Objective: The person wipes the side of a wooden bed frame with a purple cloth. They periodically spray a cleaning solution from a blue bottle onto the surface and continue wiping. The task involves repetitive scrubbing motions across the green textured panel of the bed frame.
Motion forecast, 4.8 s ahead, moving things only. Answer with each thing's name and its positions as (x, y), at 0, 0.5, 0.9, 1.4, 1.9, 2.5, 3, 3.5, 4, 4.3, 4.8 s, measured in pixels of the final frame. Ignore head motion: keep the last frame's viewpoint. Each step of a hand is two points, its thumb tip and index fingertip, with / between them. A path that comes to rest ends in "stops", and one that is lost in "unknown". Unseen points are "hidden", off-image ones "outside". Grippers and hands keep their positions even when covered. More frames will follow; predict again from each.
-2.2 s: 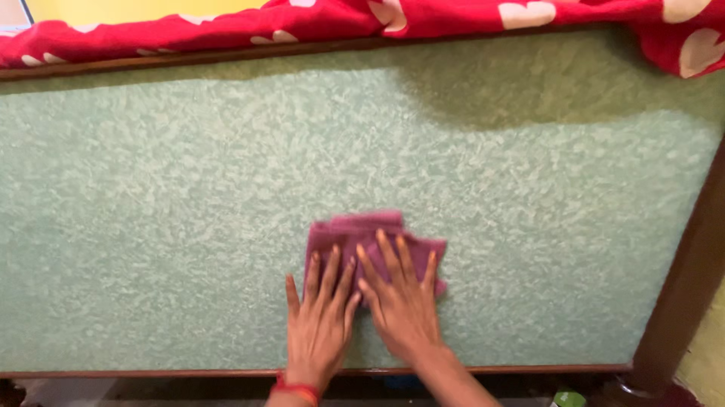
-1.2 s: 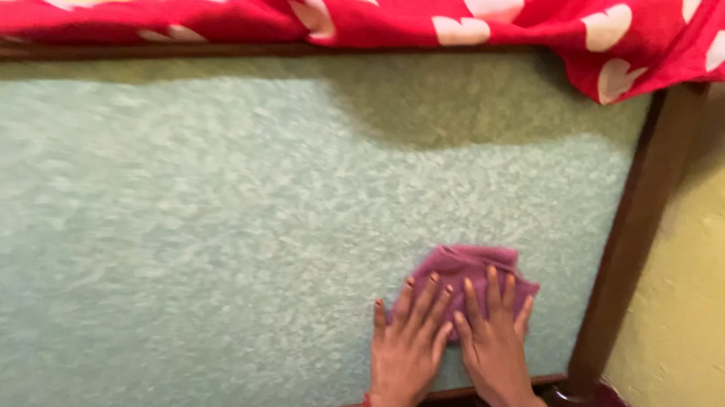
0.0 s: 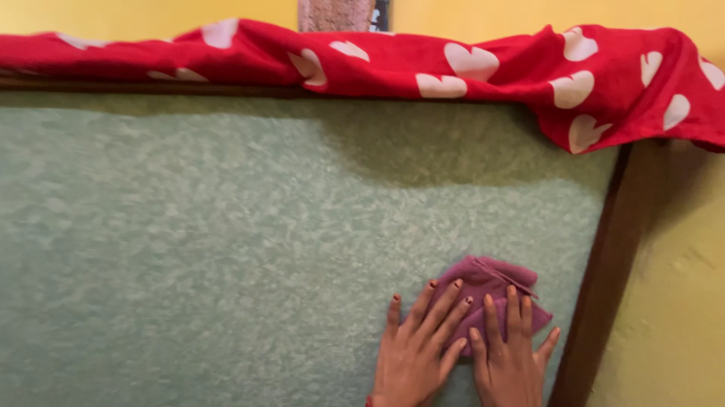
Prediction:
purple cloth: (489, 303) (386, 287) (249, 295) (490, 187) (366, 175) (332, 152) (562, 251) (394, 204) (282, 204) (442, 212) (469, 218)
left hand: (465, 339)/(466, 294) (361, 329)/(352, 281) (237, 337)/(208, 291) (469, 228)/(462, 177) (344, 225)/(324, 171) (317, 201)/(289, 148) (540, 289)/(541, 241) (366, 251)/(355, 199) (267, 251)/(240, 200) (419, 257)/(405, 207) (439, 260)/(434, 208)
right hand: (473, 332)/(488, 294) (371, 317)/(376, 274) (242, 324)/(224, 280) (481, 232)/(495, 191) (353, 220)/(362, 166) (328, 203)/(333, 146) (543, 295)/(566, 254) (379, 252)/(393, 203) (278, 256)/(280, 201) (428, 267)/(445, 219) (445, 268)/(467, 220)

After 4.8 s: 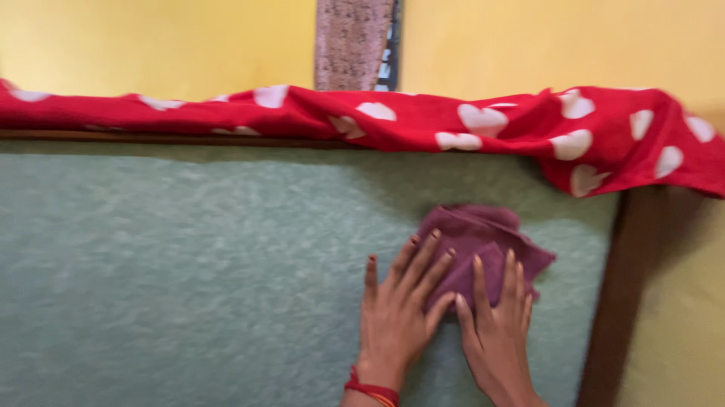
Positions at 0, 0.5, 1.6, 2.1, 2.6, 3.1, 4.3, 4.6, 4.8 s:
purple cloth: (480, 258) (285, 245) (380, 225) (274, 257) (507, 286) (389, 240) (579, 326) outside (528, 361)
left hand: (452, 295)/(448, 247) (264, 295)/(240, 249) (353, 261)/(343, 216) (255, 301)/(234, 258) (480, 322)/(476, 275) (361, 285)/(347, 235) (549, 350)/(557, 307) outside/(546, 395) (501, 381)/(514, 342)
right hand: (457, 303)/(479, 259) (273, 291)/(273, 243) (367, 273)/(377, 227) (267, 312)/(266, 261) (488, 340)/(505, 288) (370, 288)/(386, 237) (542, 375)/(578, 339) outside (503, 401)/(528, 359)

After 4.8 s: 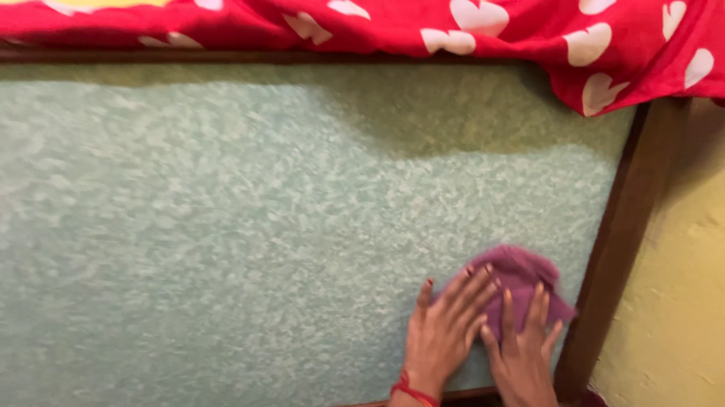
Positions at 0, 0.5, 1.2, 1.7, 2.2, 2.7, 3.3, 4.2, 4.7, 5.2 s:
purple cloth: (507, 294) (329, 219) (412, 374) (480, 261) (324, 354) (505, 323) (494, 385) (340, 212) (381, 356) (346, 283)
left hand: (482, 314)/(495, 277) (305, 259)/(287, 210) (394, 399)/(389, 372) (454, 298)/(454, 253) (310, 392)/(292, 352) (473, 357)/(481, 315) outside/(468, 378) (311, 263)/(290, 217) (358, 372)/(342, 347) (322, 326)/(300, 288)
right hand: (483, 332)/(508, 292) (317, 238)/(306, 194) (407, 390)/(397, 361) (464, 269)/(472, 228) (303, 376)/(297, 338) (484, 342)/(500, 307) (473, 398)/(487, 366) (321, 242)/(318, 194) (361, 372)/(364, 346) (330, 317)/(324, 273)

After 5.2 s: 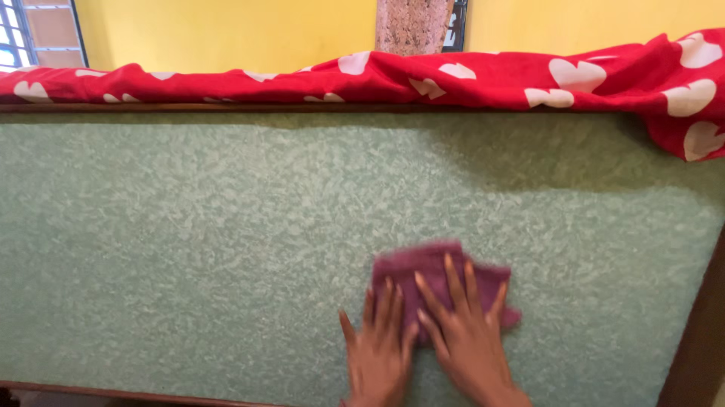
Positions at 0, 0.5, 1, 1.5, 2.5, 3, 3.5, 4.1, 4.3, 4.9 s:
purple cloth: (438, 293) (409, 248) (404, 362) (544, 402) (480, 394) (390, 395) (398, 361) (510, 301) (385, 329) (595, 209)
left hand: (413, 329)/(396, 292) (378, 277)/(368, 240) (382, 393)/(363, 360) (337, 367)/(319, 331) (253, 370)/(223, 348) (255, 373)/(226, 352) (260, 345)/(230, 318) (318, 315)/(299, 281) (318, 321)/(300, 284) (448, 218)/(433, 172)
right hand: (423, 320)/(421, 280) (380, 270)/(377, 235) (381, 394)/(373, 357) outside/(515, 390) outside/(431, 403) outside/(346, 403) (392, 393)/(356, 370) (474, 302)/(483, 266) (358, 359)/(344, 324) (551, 213)/(585, 162)

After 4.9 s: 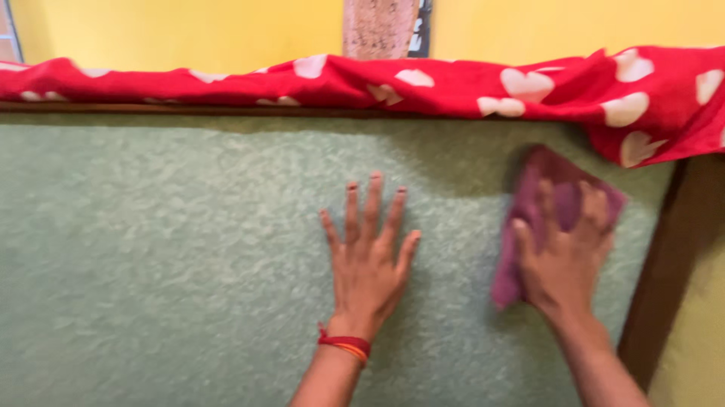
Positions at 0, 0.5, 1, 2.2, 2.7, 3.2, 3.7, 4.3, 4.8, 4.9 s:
purple cloth: (555, 224) (471, 221) (617, 257) (394, 357) (535, 244) (407, 340) (630, 210) (602, 406) (594, 248) (545, 217)
left hand: (416, 236)/(400, 189) (456, 227)/(437, 178) (451, 255)/(437, 212) (324, 306)/(311, 265) (332, 293)/(310, 251) (326, 298)/(307, 258) (419, 292)/(399, 247) (449, 316)/(436, 273) (384, 282)/(369, 240) (369, 276)/(354, 236)
right hand: (515, 228)/(545, 178) (431, 245)/(429, 206) (576, 253)/(611, 221) (378, 398)/(346, 374) (494, 244)/(514, 204) (384, 382)/(361, 348) (595, 196)/(627, 154) (572, 395)/(604, 370) (567, 229)/(608, 197) (509, 201)/(544, 165)

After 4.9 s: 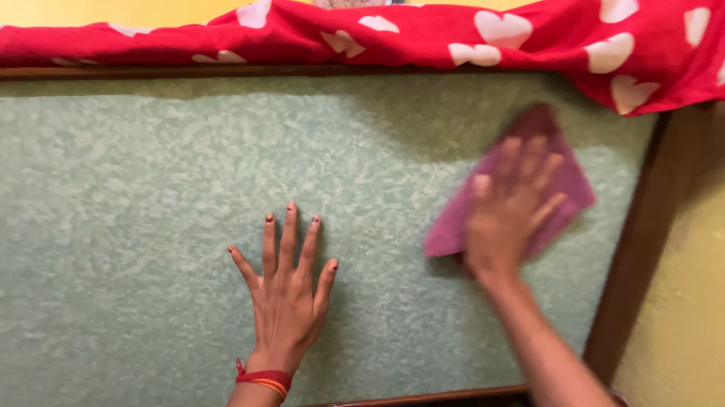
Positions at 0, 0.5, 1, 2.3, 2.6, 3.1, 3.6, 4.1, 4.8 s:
purple cloth: (514, 192) (357, 371) (482, 292) (332, 355) (327, 327) (301, 282) (148, 294) (269, 322) (88, 284)
left hand: (333, 264)/(315, 220) (285, 326)/(269, 280) (271, 353)/(267, 306) outside (115, 337)/(128, 380) outside outside outside outside
right hand: (478, 177)/(513, 137) outside/(310, 392) (440, 313)/(437, 272) (312, 388)/(279, 364) (302, 360)/(268, 335) (270, 305)/(244, 262) (102, 324)/(71, 285) (246, 357)/(211, 325) (33, 327)/outside

